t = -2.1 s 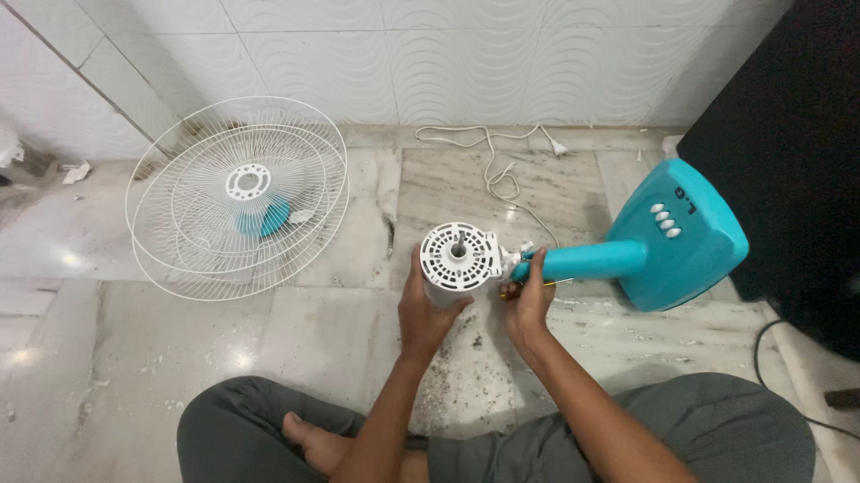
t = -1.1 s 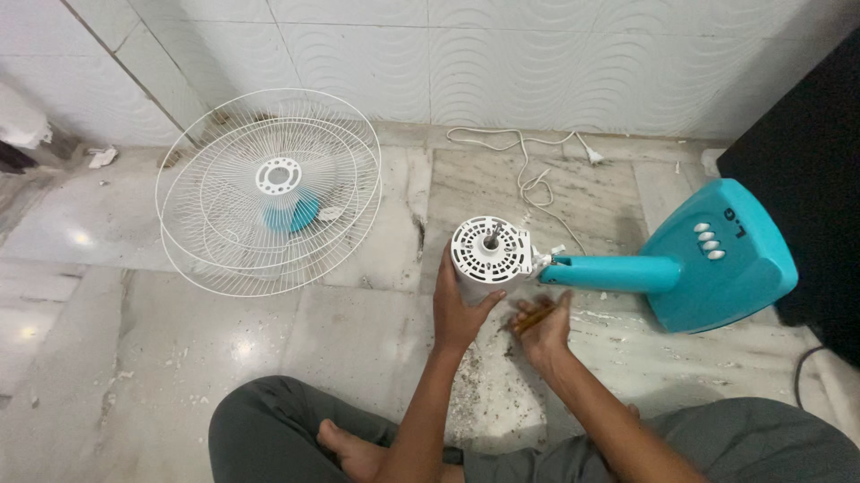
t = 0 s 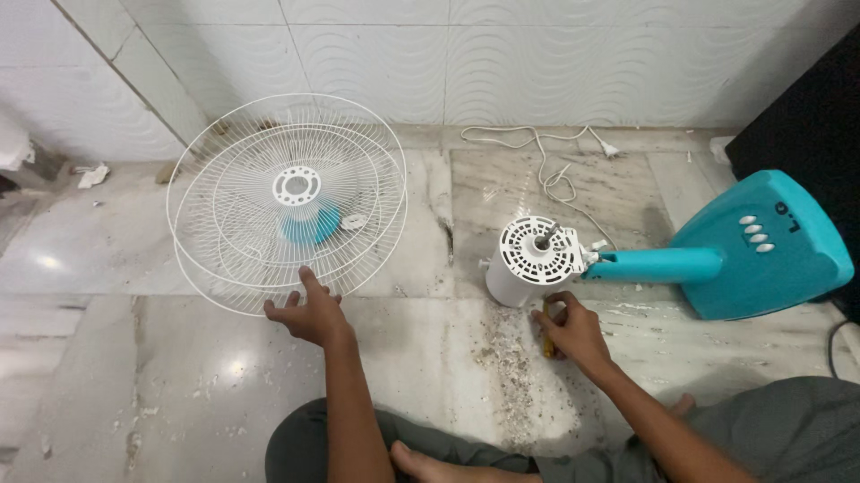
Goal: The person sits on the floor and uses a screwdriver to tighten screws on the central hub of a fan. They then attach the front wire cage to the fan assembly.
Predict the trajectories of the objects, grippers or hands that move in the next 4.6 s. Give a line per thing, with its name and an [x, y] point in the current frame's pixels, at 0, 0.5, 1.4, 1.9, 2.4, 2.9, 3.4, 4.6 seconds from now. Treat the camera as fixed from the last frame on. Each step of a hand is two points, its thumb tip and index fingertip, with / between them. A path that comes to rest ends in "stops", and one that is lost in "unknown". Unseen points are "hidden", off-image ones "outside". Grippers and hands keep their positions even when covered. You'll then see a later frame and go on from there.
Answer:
white wire fan guard with ring hub: [296, 186] [304, 186] [304, 203] [318, 143] [500, 143] [617, 226] [550, 236] [532, 245]
left hand: [308, 274]/[274, 300] [311, 273]/[295, 290] [311, 280]/[289, 295] [341, 281]/[312, 260] [438, 323]/[433, 268] [451, 259]/[479, 253] [385, 250]/[443, 223] [380, 258]/[426, 230]
right hand: [536, 315]/[550, 305] [542, 308]/[551, 305] [555, 303]/[559, 304] [588, 279]/[582, 291] [735, 257]/[667, 246] outside/[780, 201] [781, 238]/[713, 204] [713, 240]/[668, 218]

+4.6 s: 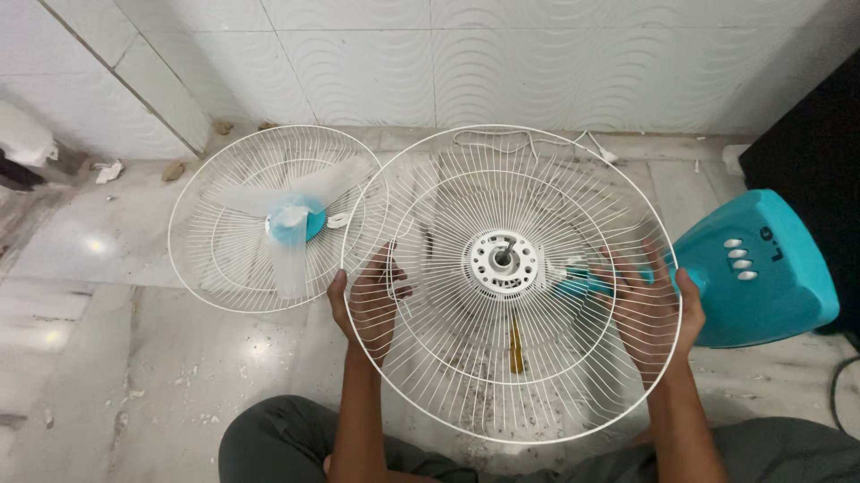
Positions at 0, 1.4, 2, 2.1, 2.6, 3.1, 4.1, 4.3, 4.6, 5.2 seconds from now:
left hand: [339, 273]/[392, 245] [337, 256]/[392, 237] [337, 266]/[389, 243] [337, 268]/[388, 246] [338, 263]/[389, 246] [337, 268]/[385, 247] [497, 286]/[481, 262] [499, 287]/[480, 262] [503, 291]/[479, 262] [507, 305]/[473, 265]
right hand: [683, 269]/[641, 241] [671, 286]/[639, 258] [667, 278]/[639, 262] [668, 274]/[646, 261] [665, 281]/[665, 265] [663, 280]/[657, 264] [649, 272]/[616, 276] [649, 273]/[619, 273] [647, 267]/[619, 272] [670, 290]/[624, 274]

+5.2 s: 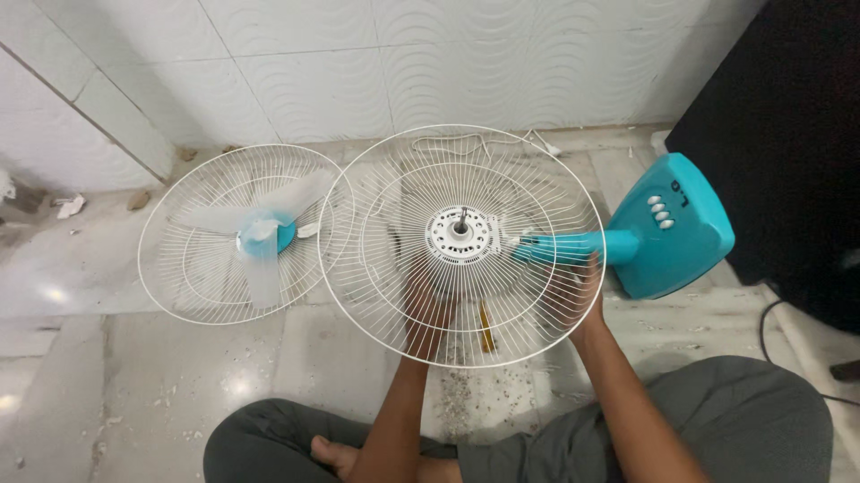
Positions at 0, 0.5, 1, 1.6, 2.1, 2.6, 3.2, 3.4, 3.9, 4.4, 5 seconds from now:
white plastic lock nut: [308, 231] [308, 231] [308, 231] [308, 231] [308, 231] [299, 237] [335, 209] [435, 245] [459, 272] [469, 215] [454, 232]
left hand: [464, 286]/[431, 254] [431, 303]/[402, 280] [322, 289]/[310, 285] [307, 256]/[296, 244] [304, 246]/[299, 232] [312, 248]/[300, 242] [358, 225]/[319, 198] [448, 268]/[423, 225] [470, 292]/[446, 253] [325, 248]/[290, 238] [331, 259]/[336, 238]
right hand: [596, 251]/[560, 245] [597, 260]/[567, 257] [583, 266]/[557, 263] [592, 270]/[559, 272] [591, 265]/[569, 264] [597, 269]/[574, 265] [639, 260]/[676, 242] [535, 282]/[555, 245] [454, 296]/[451, 245] [465, 243]/[455, 207] [467, 250]/[438, 237]

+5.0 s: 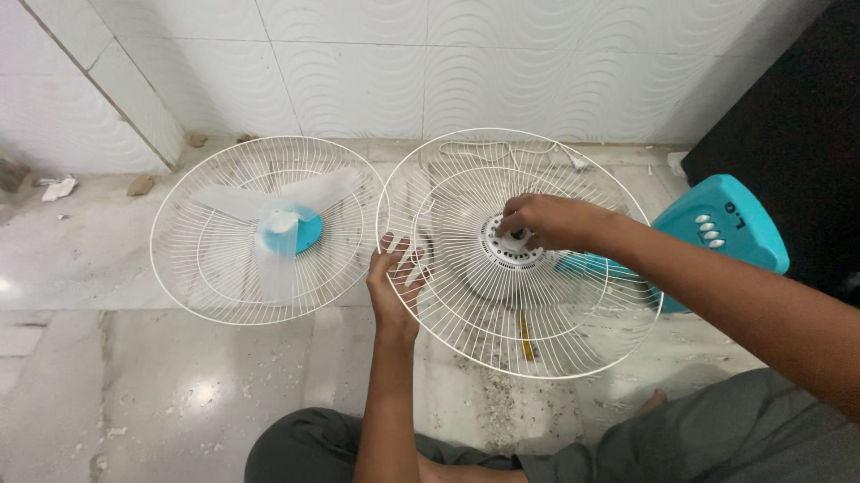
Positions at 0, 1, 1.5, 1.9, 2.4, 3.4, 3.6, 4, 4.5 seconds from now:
right hand: [531, 252]/[501, 238] [524, 250]/[507, 231] [507, 239]/[529, 224] [511, 237]/[533, 205] [531, 243]/[498, 241] [508, 249]/[518, 216] [522, 238]/[498, 207] [529, 245]/[494, 243] [511, 246]/[507, 219]

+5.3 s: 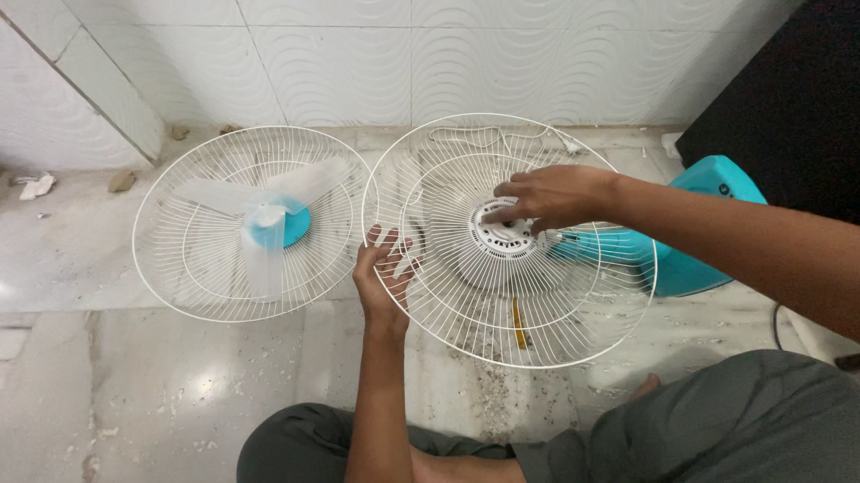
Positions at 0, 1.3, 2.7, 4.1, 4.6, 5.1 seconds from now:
right hand: [528, 236]/[478, 223] [492, 232]/[515, 198] [493, 233]/[520, 220] [493, 234]/[512, 213] [489, 230]/[521, 217] [522, 236]/[493, 219]

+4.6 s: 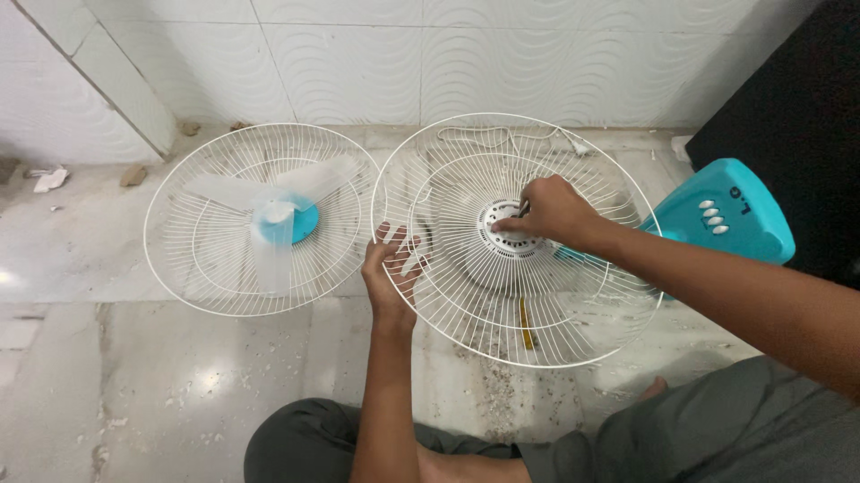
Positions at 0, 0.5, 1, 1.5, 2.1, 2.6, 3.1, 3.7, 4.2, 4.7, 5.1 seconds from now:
right hand: [496, 229]/[528, 217] [530, 235]/[500, 218] [515, 237]/[523, 213] [505, 233]/[529, 222] [526, 239]/[497, 222] [502, 231]/[523, 218] [503, 232]/[530, 205] [523, 242]/[508, 218] [500, 226]/[533, 222] [506, 222]/[509, 177] [524, 239]/[502, 221]

